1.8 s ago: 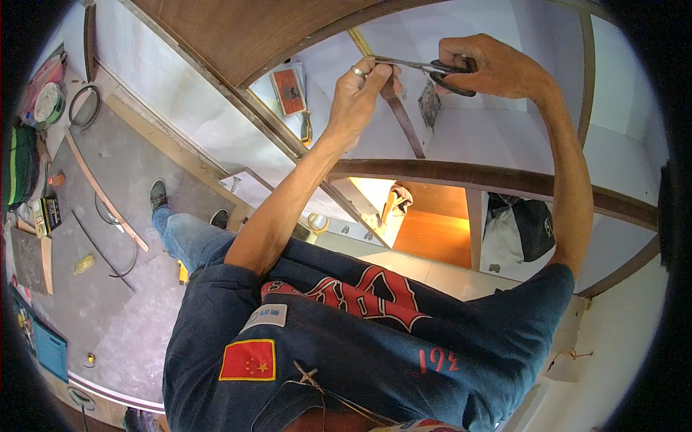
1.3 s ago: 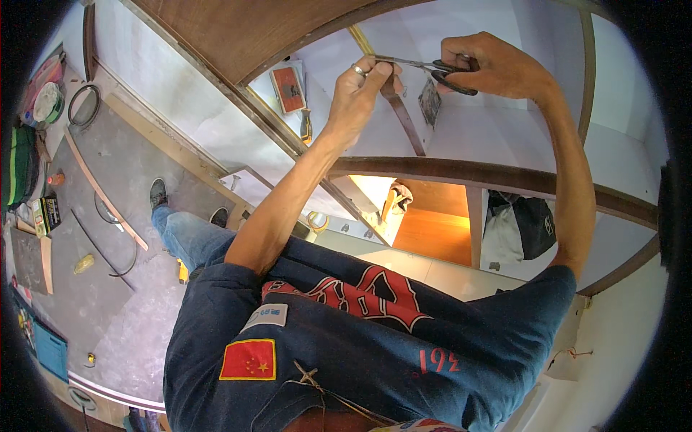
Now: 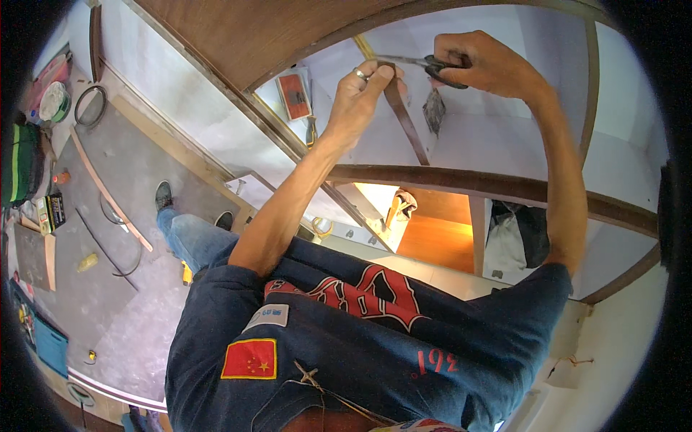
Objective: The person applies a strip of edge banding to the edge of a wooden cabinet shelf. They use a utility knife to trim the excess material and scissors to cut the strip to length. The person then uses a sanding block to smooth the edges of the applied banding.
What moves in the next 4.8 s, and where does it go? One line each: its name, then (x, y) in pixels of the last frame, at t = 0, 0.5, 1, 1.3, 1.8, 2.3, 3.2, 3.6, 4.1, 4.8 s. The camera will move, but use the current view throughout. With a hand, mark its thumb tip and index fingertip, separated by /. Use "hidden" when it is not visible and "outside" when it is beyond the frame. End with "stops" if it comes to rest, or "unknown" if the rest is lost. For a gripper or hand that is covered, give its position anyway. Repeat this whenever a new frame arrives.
black-handled scissors: (424, 64) (446, 84) (429, 89) (430, 84) (429, 86) (413, 87) stops
brown edge banding strip: (403, 117) (391, 101) (388, 100) (388, 98) (387, 102) (379, 101) (368, 94) stops
left hand: (385, 68)/(396, 71) (355, 53)/(353, 53) (357, 49)/(347, 56) (369, 53)/(354, 59) (367, 49)/(353, 55) (361, 47)/(347, 51) (351, 44)/(341, 49) (349, 40)/(345, 40) (347, 36)/(341, 37) (351, 43)/(341, 50)
right hand: (444, 69)/(458, 66) (447, 99)/(452, 99) (427, 104)/(429, 104) (425, 95)/(430, 100) (423, 99)/(430, 100) (411, 97)/(424, 94) (392, 138)/(379, 134) (414, 143)/(397, 141) stops

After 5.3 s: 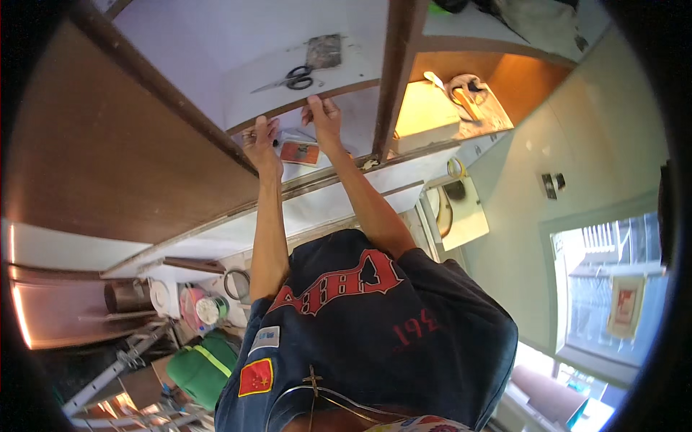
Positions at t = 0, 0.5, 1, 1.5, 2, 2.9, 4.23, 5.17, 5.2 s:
brown edge banding strip: (299, 104) (303, 100) (306, 101) (310, 100) (307, 99) (315, 103) stops
yellow and black screwdriver: (333, 149) (333, 149) (333, 149) (333, 149) (333, 149) (333, 149) (426, 158) (347, 144) (347, 147)
left hand: (258, 118)/(261, 124) (251, 122)/(259, 122) (255, 119)/(264, 118) (256, 119)/(269, 125) (253, 119)/(265, 123) (267, 161)/(279, 155) (278, 112)/(283, 101) stops
right hand: (312, 96)/(309, 104) (357, 83)/(344, 93) (334, 88)/(319, 93) (298, 104)/(296, 114) (293, 103)/(291, 114) (328, 135)/(330, 128) (411, 138)/(422, 139) (337, 124)/(350, 126) (336, 127)/(349, 129)

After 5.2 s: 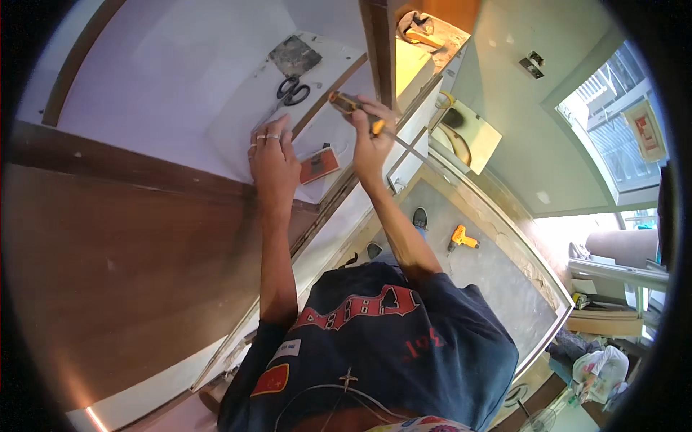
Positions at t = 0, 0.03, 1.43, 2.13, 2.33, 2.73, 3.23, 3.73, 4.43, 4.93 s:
yellow and black screwdriver: (375, 126) (376, 129) (306, 211) (309, 207) (314, 205) (322, 196) (341, 176) (360, 177) (336, 132) (348, 134)
left hand: (288, 135)/(286, 118) (288, 136)/(287, 119) (252, 227)/(252, 214) (237, 228)/(234, 213) (233, 225)/(232, 210) (235, 223)/(233, 210) (305, 205)/(302, 192) (272, 172)/(269, 156) (293, 165)/(273, 167) (148, 41)/(127, 3)
right hand: (353, 114)/(366, 109) (354, 118)/(367, 112) (281, 209)/(286, 198) (285, 201)/(296, 186) (283, 200)/(294, 185) (294, 194)/(306, 176) (317, 173)/(324, 158) (353, 176)/(356, 163) (339, 134)/(337, 126) (347, 55)/(340, 41)

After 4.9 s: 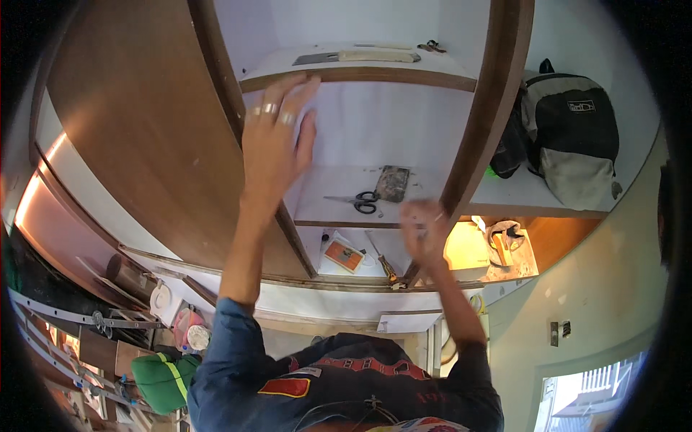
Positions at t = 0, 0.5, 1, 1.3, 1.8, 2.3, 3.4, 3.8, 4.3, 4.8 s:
flat steel blade with taped handle: (357, 56) (353, 56) (356, 36) (394, 104) (399, 99) (399, 92) (404, 90) (401, 87) (399, 85) (391, 94)
left hand: (308, 117)/(313, 87) (300, 88)/(305, 67) (351, 122)/(347, 102) (371, 130)/(362, 103) (410, 113)/(379, 95) (408, 106)/(383, 85) (405, 106)/(386, 82) (403, 97)/(389, 79) (398, 93)/(384, 74) (387, 109)/(375, 84)
right hand: (398, 217)/(401, 205) (360, 51)/(365, 44) (361, 41)/(374, 31) (411, 120)/(413, 104) (438, 123)/(400, 91) (437, 118)/(402, 87) (437, 120)/(422, 94) (438, 114)/(421, 92) (442, 110)/(423, 93) (426, 120)/(419, 104)

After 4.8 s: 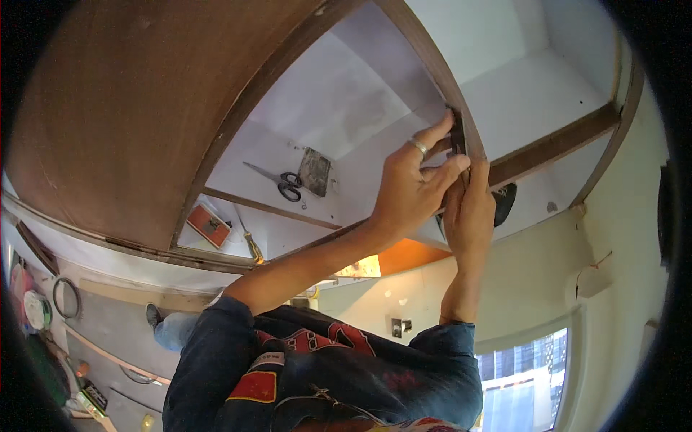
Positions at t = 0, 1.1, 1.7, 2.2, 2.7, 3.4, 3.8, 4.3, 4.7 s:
flat steel blade with taped handle: (458, 139) (457, 120) (460, 125) (465, 130) (461, 122) (459, 122) (453, 118) (457, 123) (462, 129)
left hand: (465, 160)/(448, 116) (463, 142)/(445, 107) (463, 145)/(450, 108) (469, 153)/(455, 112) (476, 146)/(452, 103) (477, 144)/(462, 103) (476, 136)/(452, 95) (475, 149)/(445, 101) (477, 160)/(450, 106)
right hand: (456, 172)/(462, 158) (458, 154)/(466, 141) (444, 152)/(458, 129) (452, 152)/(464, 128) (457, 148)/(463, 120) (457, 146)/(464, 116) (454, 143)/(460, 113) (453, 149)/(460, 119) (451, 151)/(461, 120)

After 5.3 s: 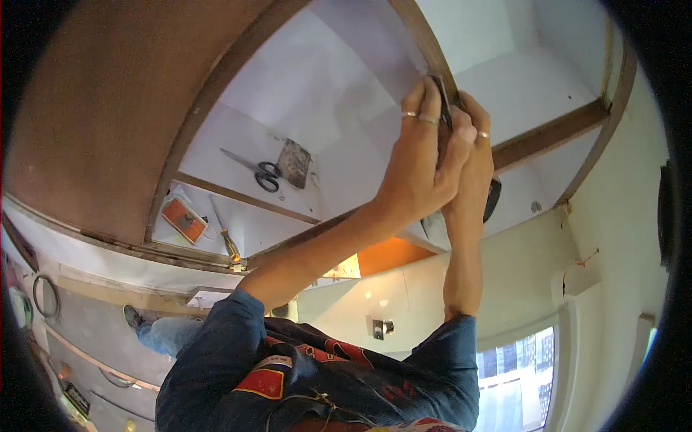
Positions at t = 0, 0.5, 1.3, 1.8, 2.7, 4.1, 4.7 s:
flat steel blade with taped handle: (444, 107) (441, 98) (440, 97) (434, 90) (437, 94) (427, 68) (422, 61)
left hand: (466, 132)/(434, 80) (471, 125)/(433, 77) (475, 129)/(431, 69) (475, 118)/(429, 68) (481, 127)/(431, 71) (484, 125)/(414, 55) (477, 125)/(402, 43)
right hand: (441, 133)/(447, 103) (436, 129)/(445, 95) (431, 130)/(441, 100) (427, 121)/(436, 93) (429, 118)/(441, 92) (419, 106)/(428, 83) (417, 100)/(424, 72)

